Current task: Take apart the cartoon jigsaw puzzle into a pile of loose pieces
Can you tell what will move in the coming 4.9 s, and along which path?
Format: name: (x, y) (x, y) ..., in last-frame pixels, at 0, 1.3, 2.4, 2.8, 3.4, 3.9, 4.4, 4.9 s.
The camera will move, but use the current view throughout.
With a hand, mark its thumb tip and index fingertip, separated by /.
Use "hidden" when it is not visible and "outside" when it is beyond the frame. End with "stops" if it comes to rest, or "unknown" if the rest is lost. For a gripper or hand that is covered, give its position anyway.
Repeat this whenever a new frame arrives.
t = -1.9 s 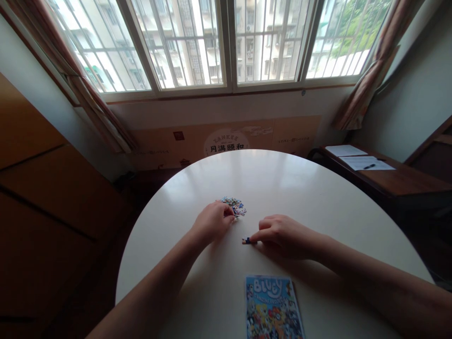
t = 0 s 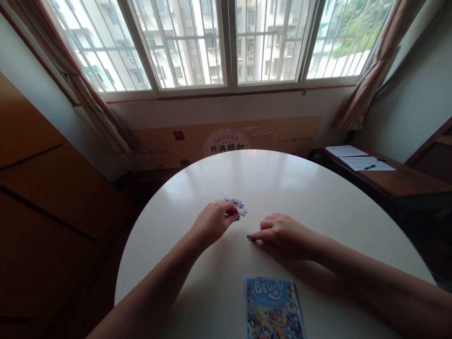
pile of loose jigsaw pieces: (234, 207) (234, 207) (234, 207) (234, 207) (216, 212) (193, 206) (175, 198) (186, 195)
small dark blue jigsaw piece: (249, 237) (254, 226) (253, 223) hidden hidden hidden hidden hidden
left hand: (234, 217)/(238, 217) (215, 197)/(217, 196) (211, 195)/(211, 193) (208, 192)/(209, 191) (147, 182)/(155, 177) (120, 185)/(131, 178) (120, 186)/(132, 179) (157, 183)/(165, 179)
right hand: (261, 242)/(250, 242) (261, 228)/(255, 227) (257, 223)/(254, 222) (241, 201)/(239, 195) (205, 228)/(203, 199) (181, 216)/(181, 197) (164, 205)/(168, 188) (209, 174)/(204, 175)

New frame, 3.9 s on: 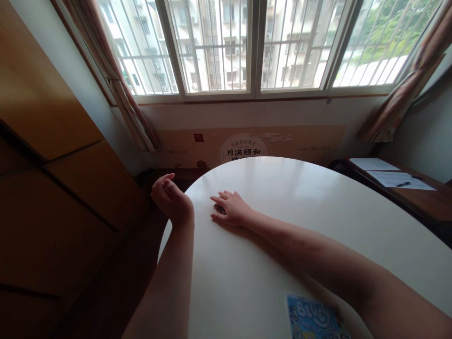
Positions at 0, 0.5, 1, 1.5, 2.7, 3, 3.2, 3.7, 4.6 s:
pile of loose jigsaw pieces: (220, 208) (203, 198) (214, 196) stops
blue Bluey puzzle packet: (319, 330) (319, 330) (319, 330) (319, 330) outside outside (260, 290) (193, 232) (190, 231)
left hand: (166, 183)/(173, 177) (166, 184)/(175, 178) (198, 183)/(203, 180) (293, 232)/(284, 239) (293, 308)/(302, 303) (296, 310)/(307, 303) (255, 258)/(262, 255) (197, 215)/(196, 210) (269, 195)/(260, 186)
right hand: (211, 217)/(210, 198) (194, 204)/(197, 188) (239, 178)/(232, 178) (331, 193)/(315, 195) (321, 195)/(315, 191) (322, 195)/(315, 190) (321, 195)/(314, 190) (321, 196)/(314, 190) (321, 184)/(309, 186)

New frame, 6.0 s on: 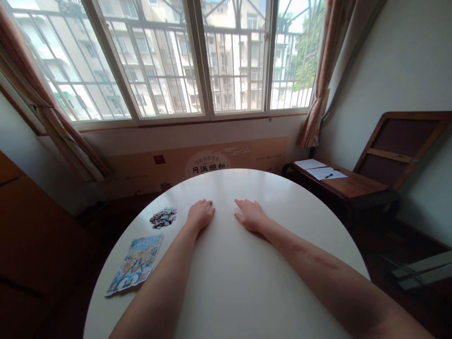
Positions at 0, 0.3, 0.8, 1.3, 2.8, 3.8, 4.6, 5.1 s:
left hand: (213, 208)/(211, 203) (213, 208)/(211, 202) (212, 208)/(211, 201) (211, 208)/(210, 202) (211, 207)/(211, 203) (215, 212)/(212, 211) (219, 219)/(214, 215) (145, 243)/(153, 236)
right hand: (236, 215)/(235, 201) (235, 214)/(235, 203) (235, 213)/(234, 204) (234, 213)/(233, 204) (236, 215)/(234, 206) (236, 219)/(236, 210) unknown

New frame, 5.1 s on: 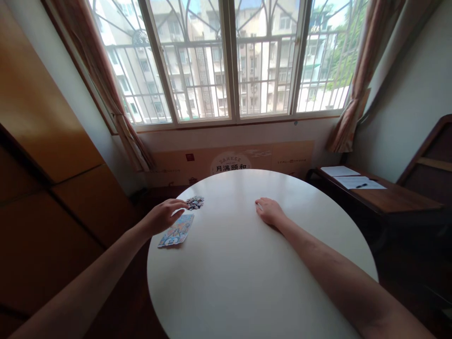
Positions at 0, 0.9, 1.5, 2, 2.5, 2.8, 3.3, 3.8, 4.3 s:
blue Bluey puzzle packet: (177, 231) (190, 233) (208, 240) (249, 260) (269, 284) (271, 287) stops
left hand: (187, 212)/(190, 210) (191, 222)/(193, 218) (203, 231)/(201, 220) (245, 245)/(237, 239) (256, 253)/(251, 255) (258, 255)/(250, 258) (229, 215)/(227, 219) (182, 197)/(184, 199) (195, 195)/(197, 196)

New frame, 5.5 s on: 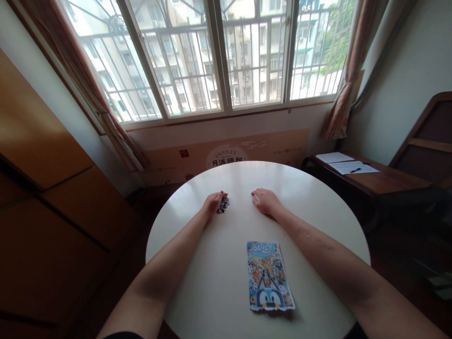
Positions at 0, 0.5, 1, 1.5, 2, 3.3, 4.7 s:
pile of loose jigsaw pieces: (223, 204) (245, 216) (247, 220) stops
blue Bluey puzzle packet: (268, 275) (268, 275) (268, 275) (268, 275) (269, 281) (264, 286) (267, 285)
left hand: (225, 190)/(228, 197) (243, 196)/(249, 204) (225, 194)/(237, 194) (253, 227)/(246, 231) (271, 281)/(274, 246) (259, 284)/(273, 260) (213, 187)/(217, 196)
right hand: (252, 200)/(253, 195) (251, 200)/(253, 194) (251, 197)/(249, 194) (240, 210)/(235, 205) (244, 201)/(239, 198) (242, 208)/(236, 204) (242, 207)/(236, 201)

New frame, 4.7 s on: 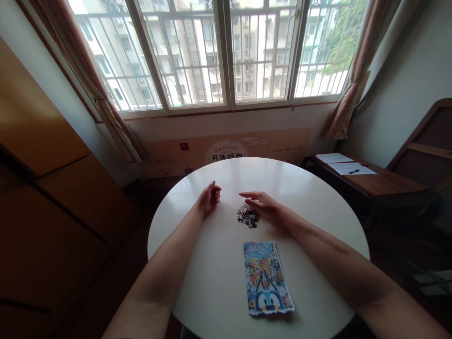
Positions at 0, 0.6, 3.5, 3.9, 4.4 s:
left hand: (216, 180)/(219, 189) (175, 194)/(176, 188) (220, 159)/(227, 174) (247, 196)/(252, 198) (253, 215)/(256, 200)
right hand: (245, 201)/(239, 195) (254, 194)/(251, 197) (255, 191)/(253, 193) (257, 184)/(258, 190) (259, 181)/(260, 189)

